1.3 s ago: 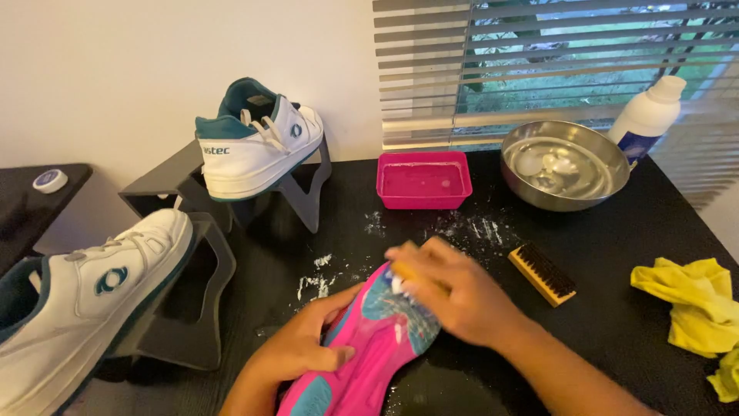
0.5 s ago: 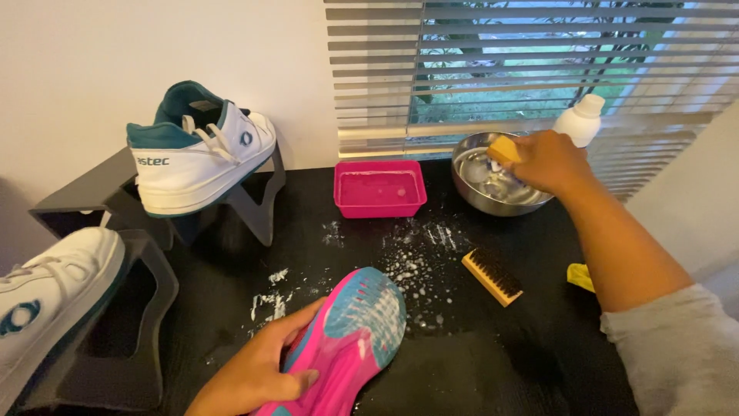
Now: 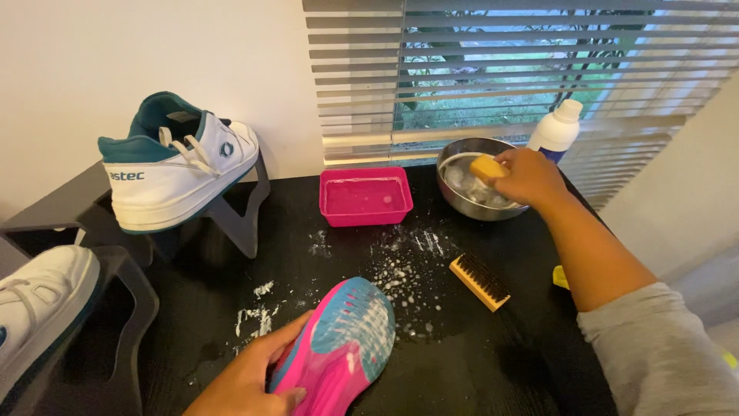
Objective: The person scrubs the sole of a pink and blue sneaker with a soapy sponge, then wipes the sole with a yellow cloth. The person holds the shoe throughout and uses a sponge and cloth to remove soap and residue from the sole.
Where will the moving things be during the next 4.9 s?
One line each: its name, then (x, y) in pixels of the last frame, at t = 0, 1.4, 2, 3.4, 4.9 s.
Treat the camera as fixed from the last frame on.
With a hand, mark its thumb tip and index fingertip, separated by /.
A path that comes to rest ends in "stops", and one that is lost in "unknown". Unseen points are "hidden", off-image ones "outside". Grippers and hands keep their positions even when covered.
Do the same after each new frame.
pink and blue sneaker: (329, 361) (332, 357) (332, 357) (333, 358) (303, 388)
wooden scrub brush with blue bristles: (488, 171) (493, 168) (493, 174) (496, 163) (352, 188)
left hand: (297, 397)/(334, 307) (312, 394)/(329, 309) (313, 393)/(332, 310) (310, 396)/(336, 309) (293, 403)/(331, 319)
right hand: (487, 182)/(493, 162) (501, 179)/(498, 152) (493, 182)/(500, 159) (502, 160)/(503, 139) (351, 195)/(358, 166)

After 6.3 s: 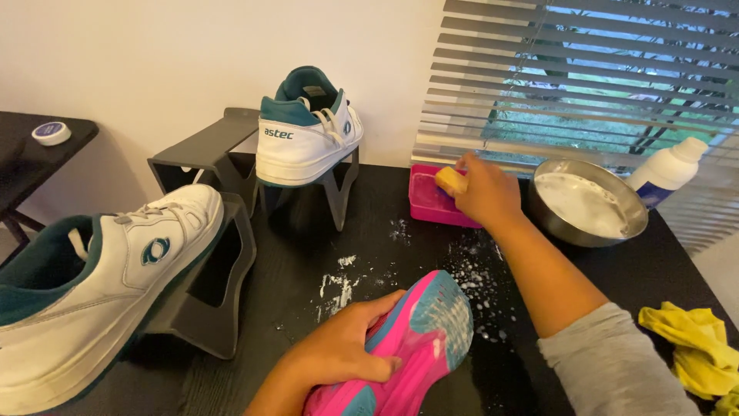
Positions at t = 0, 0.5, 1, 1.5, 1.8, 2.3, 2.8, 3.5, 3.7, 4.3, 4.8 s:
wooden scrub brush with blue bristles: (451, 184) (449, 185) (455, 186) (451, 187) (447, 187) (454, 184) (454, 186) (465, 174) stops
left hand: (396, 364)/(428, 306) (396, 363)/(420, 295) (398, 366)/(417, 294) (397, 366)/(421, 296) (396, 364)/(425, 298) (396, 364)/(421, 297) (396, 364)/(426, 300) (397, 366)/(417, 293) (398, 364)/(422, 299) stops
right hand: (450, 189)/(461, 173) (451, 188)/(459, 174) (454, 197)/(464, 173) (458, 195)/(459, 177) (450, 192)/(457, 172) (456, 196)/(463, 170) (457, 181)/(466, 166) (464, 181)/(473, 162) (467, 181)/(477, 162) (468, 185)/(482, 168) (467, 186)/(478, 171)

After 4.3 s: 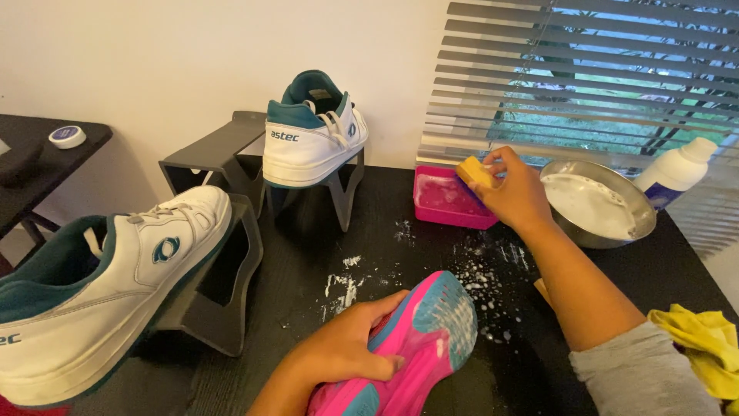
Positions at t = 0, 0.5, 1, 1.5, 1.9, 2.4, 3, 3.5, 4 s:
pink and blue sneaker: (401, 351) (402, 351) (402, 351) (404, 356) (414, 355) (417, 360) (418, 363) (412, 367) (402, 367)
wooden scrub brush with blue bristles: (475, 177) (472, 177) (473, 178) (484, 282) (479, 292) (486, 289) (482, 285) (473, 294) (477, 283)
left hand: (399, 364)/(425, 298) (398, 362)/(424, 298) (398, 362)/(424, 296) (394, 365)/(432, 300) (424, 375)/(438, 303) (425, 382)/(440, 308) (422, 382)/(442, 314) (419, 382)/(440, 310) (411, 373)/(435, 314)
right hand: (471, 185)/(485, 168) (470, 186)/(482, 171) (471, 185)/(484, 169) (495, 273)/(483, 230) (473, 297)/(462, 261) (480, 288)/(467, 256) (479, 284)/(466, 253) (469, 291)/(454, 257) (472, 286)/(460, 256)

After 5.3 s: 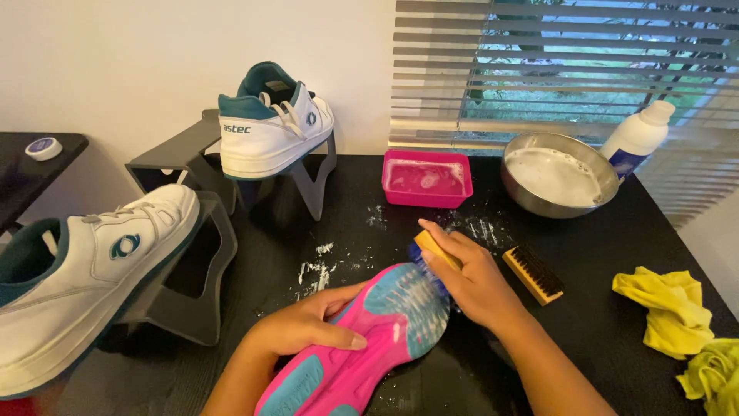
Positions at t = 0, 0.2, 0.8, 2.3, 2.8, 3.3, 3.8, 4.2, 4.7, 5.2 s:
pink and blue sneaker: (358, 343) (358, 345) (359, 343) (348, 359) (353, 352) (349, 351) (352, 352) (354, 353) (357, 347) (360, 347)
wooden scrub brush with blue bristles: (433, 255) (433, 258) (446, 262) (418, 297) (438, 273) (426, 289) (425, 279) (422, 272) (435, 257) (443, 264)
left hand: (365, 344)/(396, 289) (366, 342)/(395, 288) (366, 347)/(397, 288) (369, 355)/(395, 292) (364, 347)/(393, 290) (366, 349)/(395, 289) (373, 357)/(397, 289) (369, 349)/(397, 287) (370, 354)/(399, 291) (371, 347)/(401, 293)
right hand: (428, 255)/(419, 222) (429, 253)/(420, 227) (442, 259)/(433, 232) (419, 307)/(401, 272) (436, 279)/(425, 247) (426, 296)/(415, 262) (419, 285)/(412, 251) (419, 271)/(406, 247) (431, 262)/(421, 230) (445, 266)/(431, 233)

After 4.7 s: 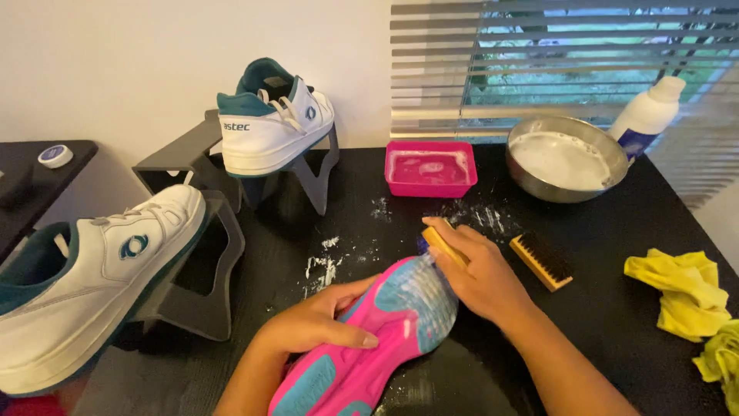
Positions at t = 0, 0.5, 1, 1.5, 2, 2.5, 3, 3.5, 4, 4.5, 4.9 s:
pink and blue sneaker: (364, 339) (367, 338) (367, 337) (365, 337) (362, 336) (369, 325) (393, 311) (379, 321) (366, 329) (363, 330) (366, 325)
wooden scrub brush with blue bristles: (439, 246) (447, 253) (449, 250) (440, 267) (457, 256) (485, 248) (493, 252) (452, 251) (410, 277) (436, 257) (429, 269)
left hand: (376, 344)/(404, 282) (376, 337)/(406, 284) (376, 339)/(404, 285) (376, 338)/(403, 280) (371, 333)/(400, 284) (376, 345)/(387, 262) (384, 356)/(399, 272) (386, 336)/(404, 261) (388, 331)/(403, 262) (384, 329)/(407, 261) (383, 327)/(407, 260)
right hand: (435, 252)/(424, 220) (449, 255)/(434, 223) (447, 250)/(434, 224) (440, 263)/(424, 234) (454, 266)/(437, 239) (493, 237)/(483, 203) (497, 251)/(493, 210) (454, 255)/(446, 213) (405, 306)/(386, 278) (427, 276)/(417, 238) (434, 277)/(427, 238)

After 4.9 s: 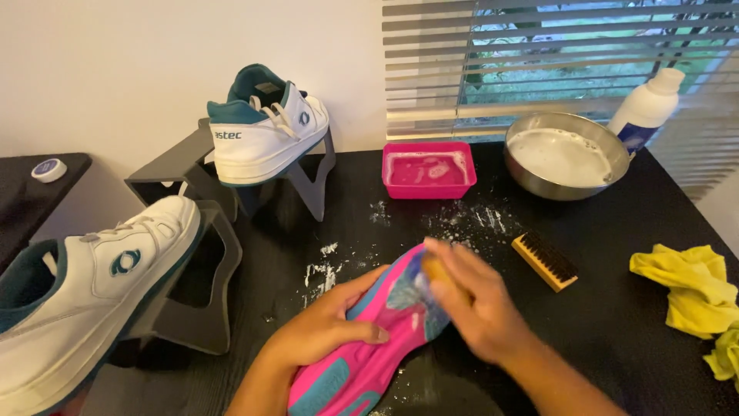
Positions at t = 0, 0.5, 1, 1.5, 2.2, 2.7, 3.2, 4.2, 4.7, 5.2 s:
wooden scrub brush with blue bristles: (431, 276) (452, 256) (456, 260) (449, 261) (453, 252) (447, 254) (440, 266) (438, 260) (448, 250) (421, 290)
left hand: (385, 338)/(408, 267) (384, 335)/(402, 267) (386, 340)/(409, 272) (383, 329)/(398, 265) (389, 338)/(401, 265) (391, 342)/(404, 266) (388, 336)/(401, 267) (391, 341)/(407, 268) (384, 333)/(397, 268) (378, 324)/(394, 266)
right hand: (436, 284)/(428, 244) (452, 258)/(443, 220) (457, 258)/(448, 220) (449, 262)/(444, 223) (453, 249)/(443, 217) (447, 259)/(440, 222) (441, 269)/(432, 234) (441, 263)/(431, 223) (440, 263)/(429, 231) (421, 299)/(408, 279)

